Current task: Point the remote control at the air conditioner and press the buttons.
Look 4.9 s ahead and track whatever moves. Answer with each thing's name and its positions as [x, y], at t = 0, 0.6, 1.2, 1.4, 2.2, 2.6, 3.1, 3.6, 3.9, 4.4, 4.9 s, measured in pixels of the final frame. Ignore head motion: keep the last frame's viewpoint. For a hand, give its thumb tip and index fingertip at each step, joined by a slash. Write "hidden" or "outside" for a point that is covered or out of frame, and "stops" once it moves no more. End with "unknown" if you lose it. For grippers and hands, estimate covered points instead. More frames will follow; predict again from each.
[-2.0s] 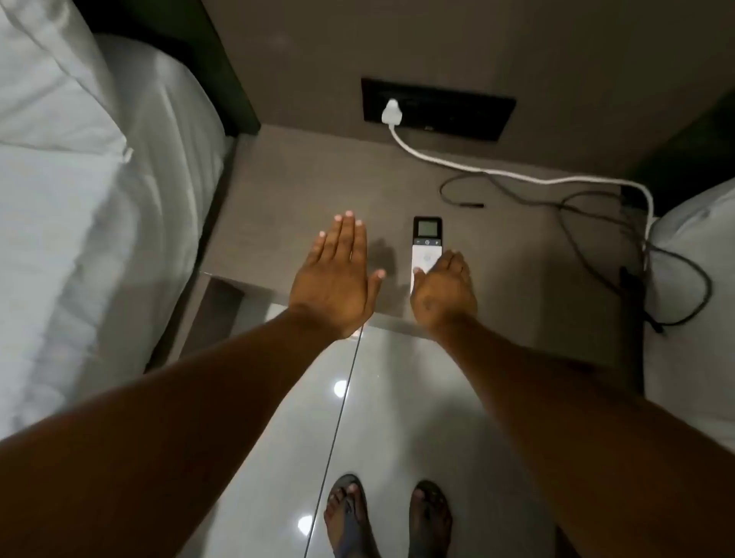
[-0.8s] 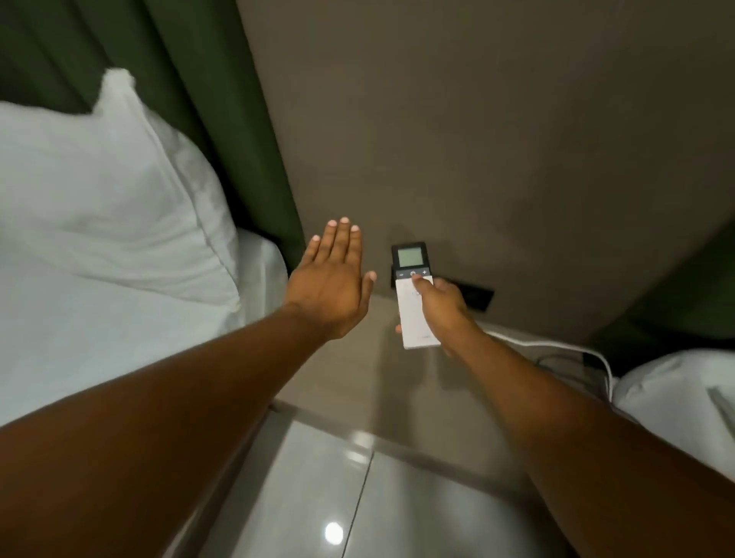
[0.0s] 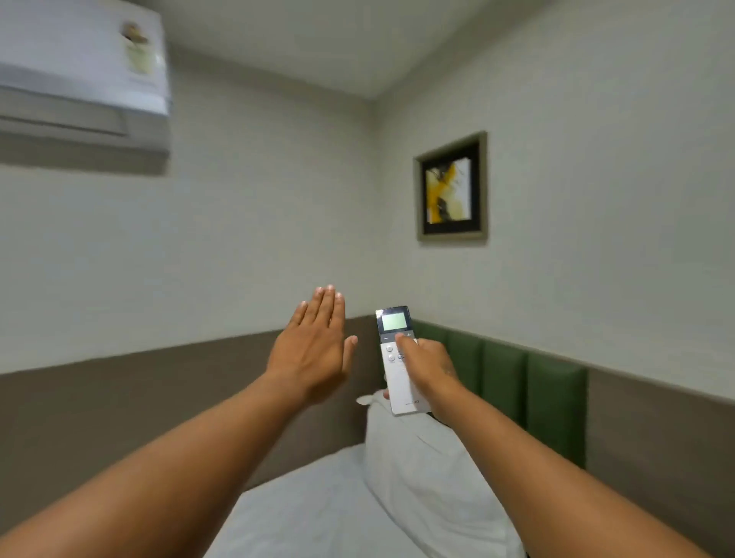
white air conditioner remote control: [401, 360] [54, 276] outside outside outside outside outside outside outside outside outside
left hand: [354, 331]/[339, 287] outside outside outside outside outside outside outside outside outside outside
right hand: [399, 340]/[391, 361] [45, 256]/[34, 276] outside outside outside outside outside outside outside outside outside

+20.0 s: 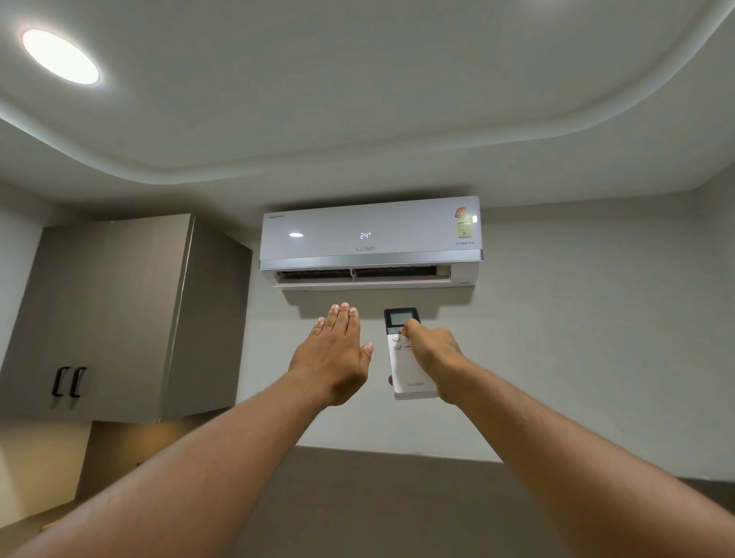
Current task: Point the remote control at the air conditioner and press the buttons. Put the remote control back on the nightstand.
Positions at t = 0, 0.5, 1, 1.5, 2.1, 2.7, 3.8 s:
white air conditioner remote control: [409, 353] [409, 352] [414, 353] [431, 358] [677, 435] hidden hidden
left hand: [368, 341]/[352, 304] [368, 341]/[353, 304] [372, 342]/[356, 305] [390, 348]/[374, 312] [636, 425]/[597, 379] unknown
right hand: [407, 333]/[405, 348] [408, 334]/[405, 348] [413, 336]/[409, 349] [425, 339]/[426, 353] [636, 420]/[666, 426] unknown

